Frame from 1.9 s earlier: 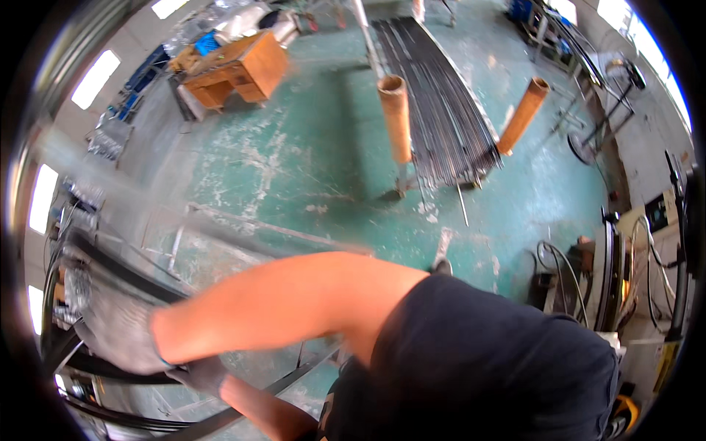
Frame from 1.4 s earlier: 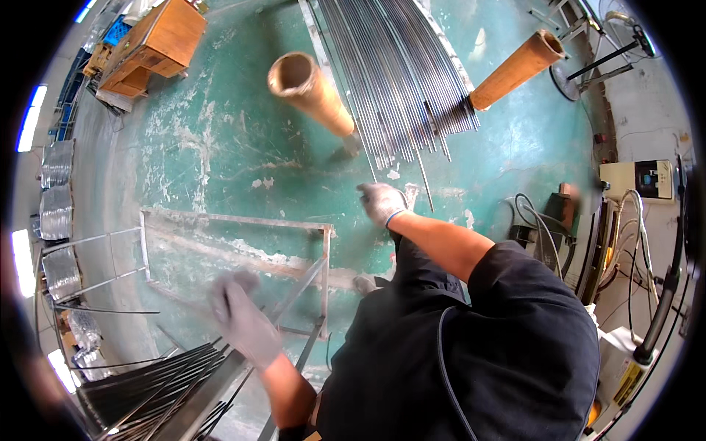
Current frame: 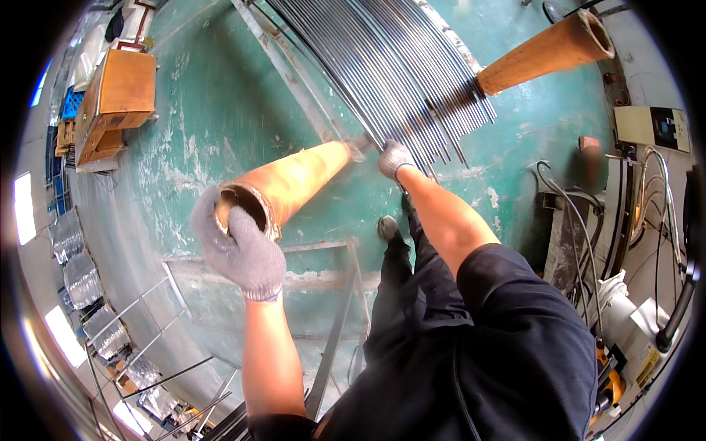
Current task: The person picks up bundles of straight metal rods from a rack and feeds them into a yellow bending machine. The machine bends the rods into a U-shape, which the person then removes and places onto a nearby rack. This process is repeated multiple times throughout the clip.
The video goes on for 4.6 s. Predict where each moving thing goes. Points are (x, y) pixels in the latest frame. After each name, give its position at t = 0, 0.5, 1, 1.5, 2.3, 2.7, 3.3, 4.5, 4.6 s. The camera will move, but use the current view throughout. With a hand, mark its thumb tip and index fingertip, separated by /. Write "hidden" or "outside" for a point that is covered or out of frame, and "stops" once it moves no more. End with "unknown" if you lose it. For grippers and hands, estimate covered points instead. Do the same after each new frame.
bundle of dark metal rods: (336, 83) (394, 135) (398, 173) (503, 255) (567, 328) (567, 351) (564, 359) (564, 345) (571, 352)
left hand: (233, 210)/(216, 191) (402, 207)/(406, 209) (482, 240)/(481, 245) (628, 308)/(626, 305) (671, 266)/(666, 270) (662, 275)/(657, 281) (646, 289)/(649, 288) (644, 294)/(641, 299) (644, 291)/(641, 296)
right hand: (382, 156)/(387, 154) (481, 299)/(492, 296) (498, 370)/(503, 373) (526, 386)/(532, 378) (557, 415)/(558, 409) (566, 412)/(566, 408) (569, 412)/(571, 408) (558, 410)/(559, 402) (557, 409)/(557, 401)

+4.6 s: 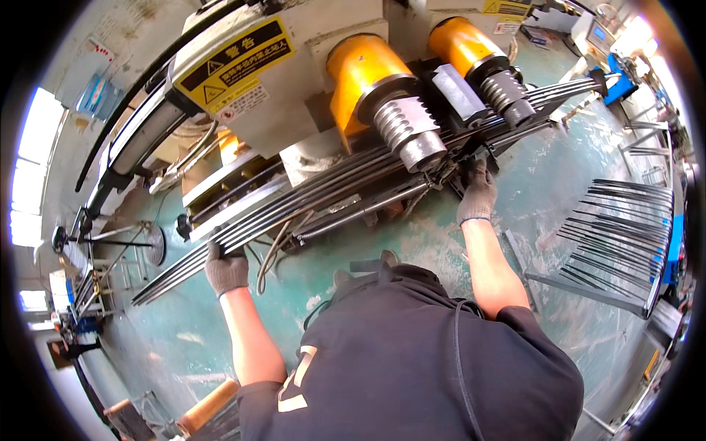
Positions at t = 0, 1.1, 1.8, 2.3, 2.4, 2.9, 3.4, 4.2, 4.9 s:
bundle of dark metal rods: (397, 160) (410, 149) (293, 204) (312, 195) (326, 192) (379, 164) (418, 140) stops
left hand: (209, 240)/(217, 227) (154, 311)/(166, 293) (134, 288)/(145, 271) (129, 283)/(145, 267) (131, 279)/(146, 265) (129, 282)/(144, 268) (188, 298)/(200, 291) (285, 279)/(284, 281) (301, 293)/(302, 294)
right hand: (484, 158)/(471, 158) (447, 249)/(445, 259) (413, 288)/(415, 297) (403, 287)/(407, 293) (408, 290)/(412, 295) (393, 288)/(399, 292) (409, 265)/(416, 265) (434, 264)/(440, 264) (450, 255)/(454, 255)

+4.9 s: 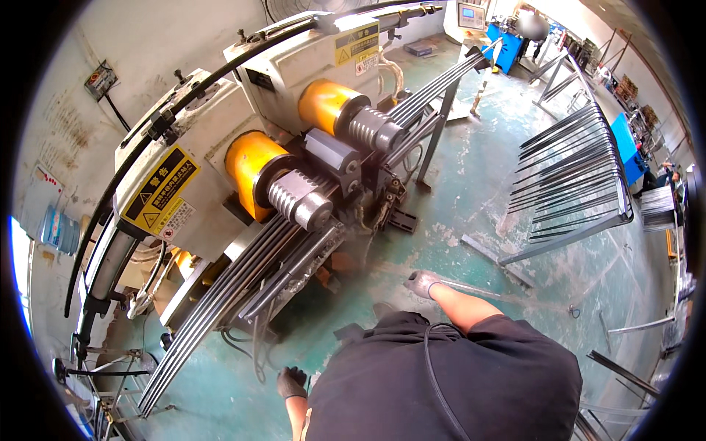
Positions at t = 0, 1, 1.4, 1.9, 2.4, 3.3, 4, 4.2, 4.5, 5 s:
bundle of dark metal rods: (329, 182) (345, 194) (331, 190) (332, 195) (338, 190) (339, 191) (343, 191) (344, 192) (341, 192) (378, 205)
left hand: (293, 369)/(293, 370) (51, 160)/(73, 147) (207, 33)/(196, 31) (207, 44)/(196, 40) (211, 36)/(194, 35) (178, 44)/(167, 47) (189, 39)/(168, 44) (196, 40)/(178, 42) (194, 41)/(188, 44) (161, 207)/(155, 196)
right hand: (408, 283)/(413, 281) (344, 160)/(345, 152) (339, 159)/(339, 151) (336, 162)/(337, 156) (344, 154)/(345, 150) (350, 159)/(346, 162) (349, 161)/(345, 161) (349, 162)/(347, 159) (349, 160)/(345, 161) (381, 186)/(370, 186)

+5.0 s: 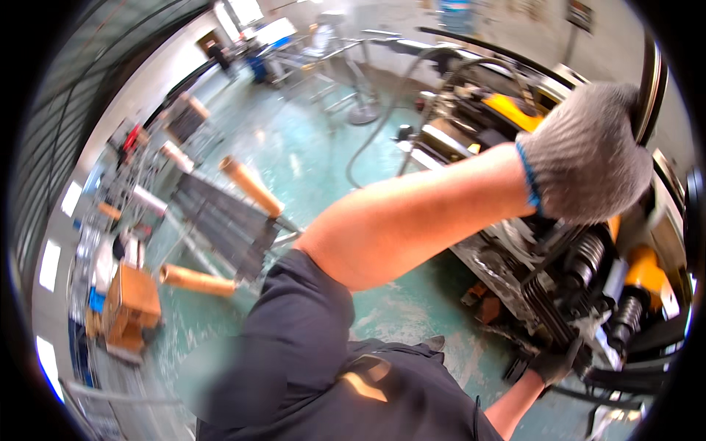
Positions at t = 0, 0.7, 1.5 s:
bundle of dark metal rods: (563, 336) (293, 283) (117, 374)
left hand: (625, 157)/(626, 150) (167, 320)/(155, 311) outside
right hand: (579, 336)/(578, 327) (362, 198)/(365, 195) (42, 299)/(38, 288)

